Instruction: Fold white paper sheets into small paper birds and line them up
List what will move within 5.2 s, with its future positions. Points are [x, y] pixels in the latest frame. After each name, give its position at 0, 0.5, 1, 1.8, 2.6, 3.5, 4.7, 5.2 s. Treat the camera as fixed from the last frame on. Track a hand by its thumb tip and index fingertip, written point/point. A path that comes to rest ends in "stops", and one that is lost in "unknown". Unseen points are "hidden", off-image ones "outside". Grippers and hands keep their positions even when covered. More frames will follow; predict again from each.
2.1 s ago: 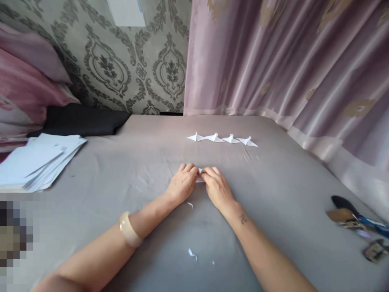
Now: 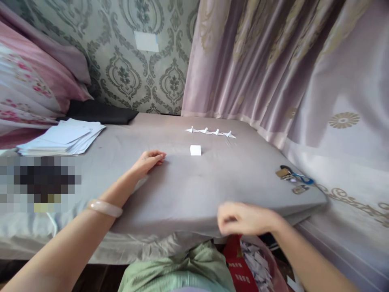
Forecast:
small folded white paper square: [196, 150] [196, 149] [194, 146] [193, 148] [186, 149] stops
left hand: [167, 155]/[166, 156] [187, 149]/[186, 150] [183, 137]/[185, 141] [189, 149]/[189, 143] [184, 144]/[181, 145] [187, 156]/[188, 158] [190, 152]/[189, 156] [190, 151]/[188, 156]
right hand: [223, 221]/[220, 228] [202, 150]/[198, 142] [200, 148]/[199, 149] [203, 155]/[202, 153] [200, 157]/[195, 155] [197, 157]/[194, 155] [198, 157]/[196, 158] [197, 155]/[196, 158]

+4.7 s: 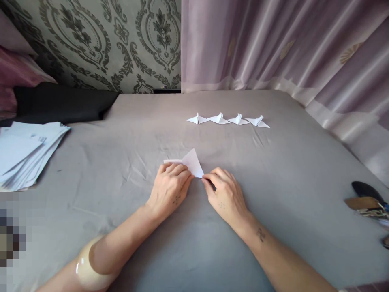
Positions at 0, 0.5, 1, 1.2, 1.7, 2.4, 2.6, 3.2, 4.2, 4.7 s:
left hand: [192, 175]/[191, 178] [192, 171]/[190, 177] [192, 170]/[188, 176] [192, 171]/[188, 175] [192, 171]/[188, 175] [191, 172]/[188, 173] [187, 173]/[184, 172] [181, 167]/[180, 169] [178, 159]/[176, 173] [174, 154]/[178, 169]
right hand: [206, 180]/[202, 180] [205, 176]/[203, 179] [205, 175]/[204, 179] [203, 175]/[204, 179] [207, 176]/[207, 175] [202, 185]/[194, 182] [195, 190]/[193, 182] [192, 188]/[193, 173] [192, 188]/[189, 175] [191, 188]/[187, 174]

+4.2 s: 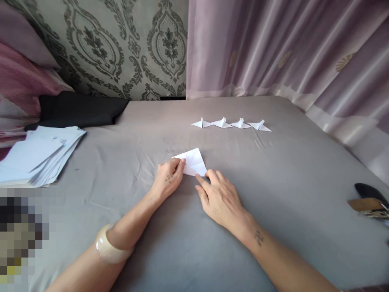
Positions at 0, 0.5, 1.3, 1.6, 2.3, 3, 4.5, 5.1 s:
small folded white paper square: [192, 162] [191, 163] [192, 166] [191, 166] [188, 162] [184, 162] [181, 162] [188, 163]
left hand: [184, 159]/[183, 172] [182, 154]/[184, 169] [176, 176]/[185, 179] [175, 184]/[182, 180] [176, 184]/[180, 180] [172, 176]/[175, 180] [184, 189]/[184, 187] [183, 187]/[188, 174]
right hand: [198, 186]/[195, 174] [197, 186]/[192, 174] [203, 182]/[198, 179] [203, 183]/[200, 187] [189, 179]/[189, 182] [188, 171]/[189, 177] [189, 172]/[189, 174] [203, 172]/[197, 171]

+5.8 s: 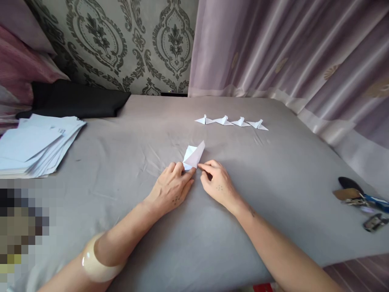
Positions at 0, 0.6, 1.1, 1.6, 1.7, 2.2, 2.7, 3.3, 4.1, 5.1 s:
left hand: [191, 180]/[195, 169] [191, 181]/[195, 169] [191, 181]/[196, 171] [184, 169]/[185, 161] [184, 167]/[185, 167] [184, 168]/[185, 170] [181, 168]/[183, 171] [179, 173]/[181, 171] [181, 169]/[182, 172] [172, 160]/[172, 163]
right hand: [205, 173]/[196, 166] [205, 175]/[195, 168] [207, 176]/[195, 171] [210, 177]/[194, 170] [210, 177]/[195, 170] [205, 177]/[192, 172] [199, 182]/[191, 170] [197, 182]/[190, 168] [194, 183]/[190, 169] [181, 187]/[181, 172]

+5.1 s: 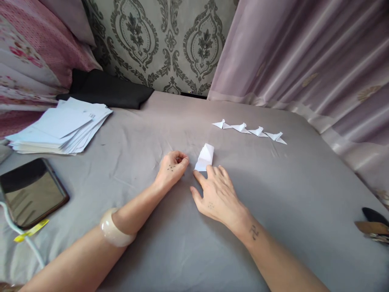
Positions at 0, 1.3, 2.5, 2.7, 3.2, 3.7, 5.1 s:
left hand: [188, 159]/[188, 162] [196, 172]/[204, 171] [202, 175]/[206, 175] [202, 175]/[205, 175] [204, 177]/[207, 179] [213, 176]/[208, 179] [205, 182]/[205, 188]
right hand: [195, 187]/[195, 172] [220, 181]/[218, 170] [223, 177]/[212, 173] [221, 183]/[210, 178] [224, 184]/[214, 178] [232, 185]/[224, 182] [221, 181]/[217, 182]

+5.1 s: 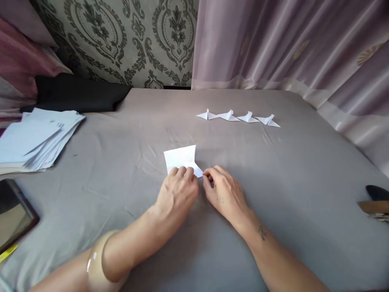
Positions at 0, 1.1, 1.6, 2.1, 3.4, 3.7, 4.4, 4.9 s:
small folded white paper square: [182, 160] [187, 156] [189, 154] stops
left hand: [187, 181]/[190, 188] [183, 177]/[187, 179] [193, 168]/[191, 173] [194, 166]/[191, 171] [194, 165]/[191, 170] [193, 166]/[190, 169] [186, 162]/[185, 166] [181, 158]/[184, 155]
right hand: [207, 177]/[204, 179] [203, 178]/[202, 176] [206, 174]/[203, 178] [206, 173]/[205, 179] [211, 175]/[200, 173] [202, 183]/[193, 181] [195, 184]/[193, 176] [191, 183]/[192, 171]

